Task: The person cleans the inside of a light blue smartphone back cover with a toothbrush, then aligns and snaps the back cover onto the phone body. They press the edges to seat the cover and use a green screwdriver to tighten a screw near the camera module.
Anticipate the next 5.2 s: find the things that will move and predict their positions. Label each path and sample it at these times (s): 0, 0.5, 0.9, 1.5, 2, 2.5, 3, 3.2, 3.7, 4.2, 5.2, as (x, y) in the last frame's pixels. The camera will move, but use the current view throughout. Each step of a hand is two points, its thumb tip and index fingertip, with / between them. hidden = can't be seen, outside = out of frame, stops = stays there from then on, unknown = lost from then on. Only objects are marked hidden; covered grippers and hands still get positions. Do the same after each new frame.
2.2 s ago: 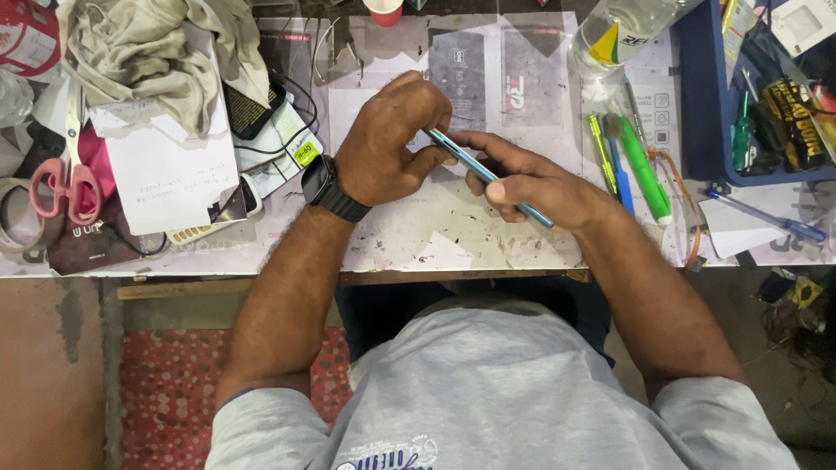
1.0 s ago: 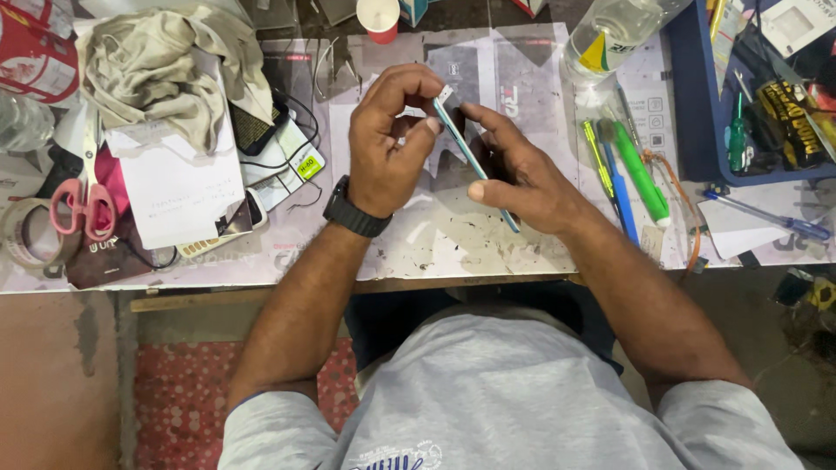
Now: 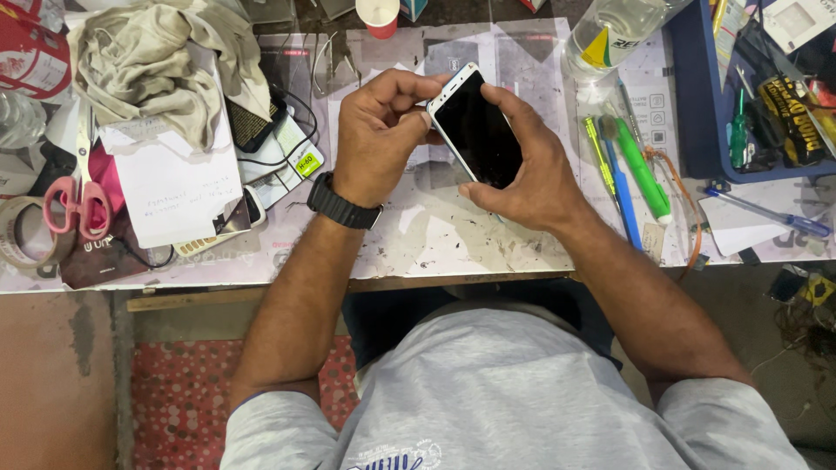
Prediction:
left hand: (429, 112)/(437, 91) (427, 116)/(437, 93) (425, 118)/(438, 99) (417, 124)/(431, 108) (424, 120)/(434, 98) (441, 117)/(437, 85) (442, 123)/(437, 96) (440, 127)/(439, 98) (438, 132)/(449, 110) (444, 137)/(466, 98) (435, 131)/(455, 90)
right hand: (466, 192)/(486, 88) (470, 191)/(490, 87) (471, 191)/(493, 86) (466, 188)/(486, 88) (462, 193)/(489, 83) (462, 180)/(489, 80) (470, 169)/(492, 80) (455, 188)/(495, 80) (476, 188)/(502, 76) (483, 187)/(501, 81) (482, 184)/(495, 73)

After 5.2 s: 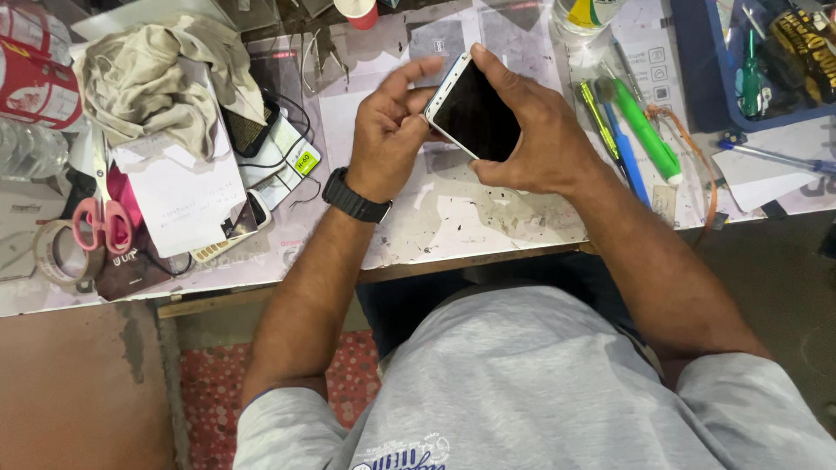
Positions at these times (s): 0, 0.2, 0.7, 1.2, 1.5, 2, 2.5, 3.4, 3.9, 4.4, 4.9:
left hand: (427, 113)/(443, 68) (427, 103)/(445, 58) (429, 115)/(435, 58) (438, 119)/(438, 56) (436, 117)/(438, 56) (432, 117)/(438, 59) (430, 114)/(433, 63) (428, 115)/(432, 57) (432, 122)/(433, 61) (437, 131)/(434, 62) (452, 132)/(436, 53)
right hand: (481, 162)/(479, 45) (473, 167)/(477, 43) (466, 168)/(474, 46) (474, 169)/(472, 50) (475, 170)/(473, 51) (455, 176)/(476, 46) (459, 168)/(472, 44) (462, 155)/(477, 47) (469, 142)/(478, 52) (469, 139)/(481, 51) (469, 130)/(491, 48)

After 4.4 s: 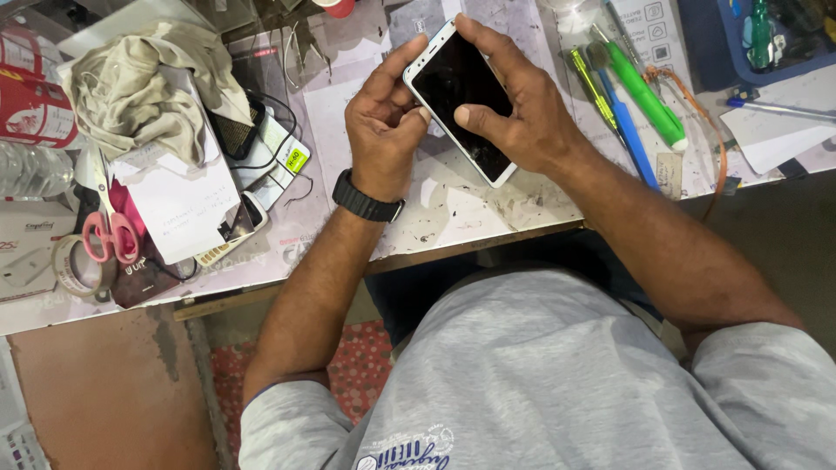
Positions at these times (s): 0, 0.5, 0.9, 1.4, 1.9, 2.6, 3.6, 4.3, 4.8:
light blue smartphone with white front: (464, 102) (468, 95) (473, 89) (478, 100) (482, 100) (488, 90) (484, 118) (483, 109) (472, 67)
left hand: (426, 113)/(416, 41) (441, 114)/(417, 31) (446, 122)/(418, 40) (424, 119)/(428, 65) (423, 129)/(431, 54) (429, 131)/(449, 52) (429, 141)/(458, 82) (429, 128)/(448, 81) (395, 114)/(398, 63)
right hand: (460, 119)/(465, 24) (458, 110)/(474, 20) (458, 116)/(476, 18) (465, 153)/(466, 30) (472, 148)/(480, 31) (478, 107)/(488, 46) (472, 121)/(476, 68) (460, 124)/(462, 63) (477, 121)/outside

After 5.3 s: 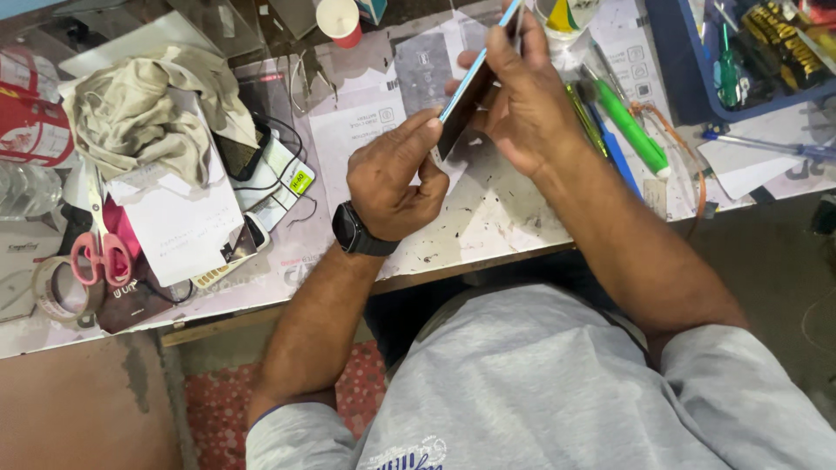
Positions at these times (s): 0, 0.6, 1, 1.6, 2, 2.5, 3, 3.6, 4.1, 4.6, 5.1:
light blue smartphone with white front: (474, 81) (488, 86) (526, 76) (528, 56) (488, 81) (491, 92) (492, 94) (488, 100) (487, 98) (488, 100) (486, 107)
left hand: (424, 156)/(436, 117) (444, 160)/(455, 134) (483, 180)/(481, 174) (472, 173)/(485, 128) (451, 160)/(466, 105) (455, 162)/(470, 111) (452, 164)/(468, 106) (450, 172)/(468, 118) stops
right hand: (500, 48)/(501, 28) (495, 55)/(514, 6) (545, 83)/outside (528, 66)/outside (489, 63)/outside (464, 77)/(495, 32) (470, 73)/(490, 31) (462, 89)/(486, 53) (459, 86)/(486, 47) (459, 87)/(485, 45) (457, 94)/(479, 49)

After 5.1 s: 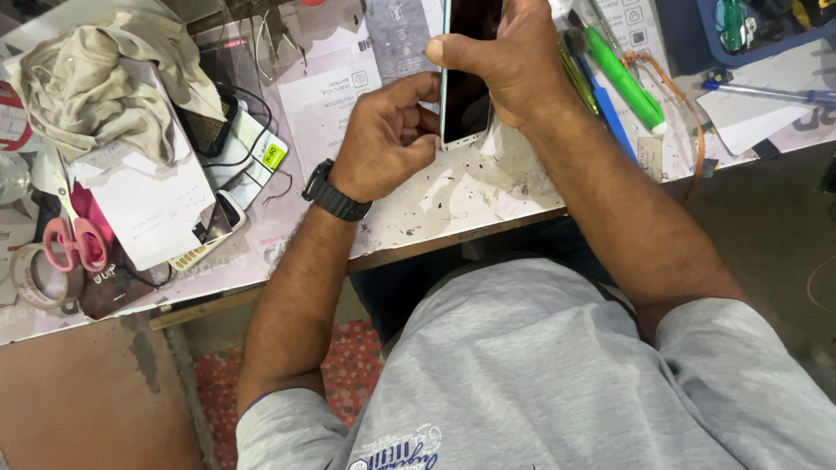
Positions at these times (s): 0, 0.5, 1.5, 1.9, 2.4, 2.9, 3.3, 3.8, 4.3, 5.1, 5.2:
left hand: (431, 140)/(451, 81) (435, 141)/(450, 68) (444, 138)/(453, 66) (443, 134)/(454, 74) (445, 131)/(455, 76) (448, 130)/(455, 73) (440, 126)/(453, 78) (442, 125)/(449, 71) (444, 124)/(440, 47) (434, 116)/(439, 59) (442, 128)/(448, 65)
right hand: (434, 49)/outside (431, 55)/(452, 7) (431, 60)/outside (430, 62)/outside (429, 62)/outside (429, 61)/outside (432, 59)/outside (429, 68)/outside (441, 28)/outside (460, 13)/outside (465, 1)/outside

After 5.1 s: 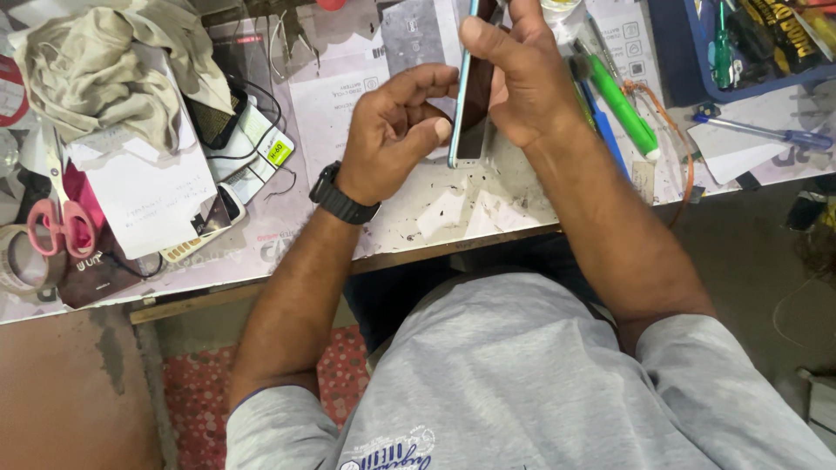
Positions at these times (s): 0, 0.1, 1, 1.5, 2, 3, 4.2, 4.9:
light blue smartphone with white front: (475, 81) (474, 75) (477, 74) (480, 70) (481, 70) (447, 48) (454, 95) (454, 94)
left hand: (442, 127)/(450, 73) (449, 139)/(459, 80) (436, 147)/(460, 81) (435, 140)/(453, 61) (432, 137)/(450, 70) (376, 89)/(387, 33) (384, 94)/(403, 51) (395, 99)/(417, 66)
right hand: (474, 32)/outside (479, 20)/outside (487, 14)/outside (471, 37)/outside (477, 31)/outside (488, 8)/outside (463, 148)/(426, 46) (467, 134)/(430, 54)

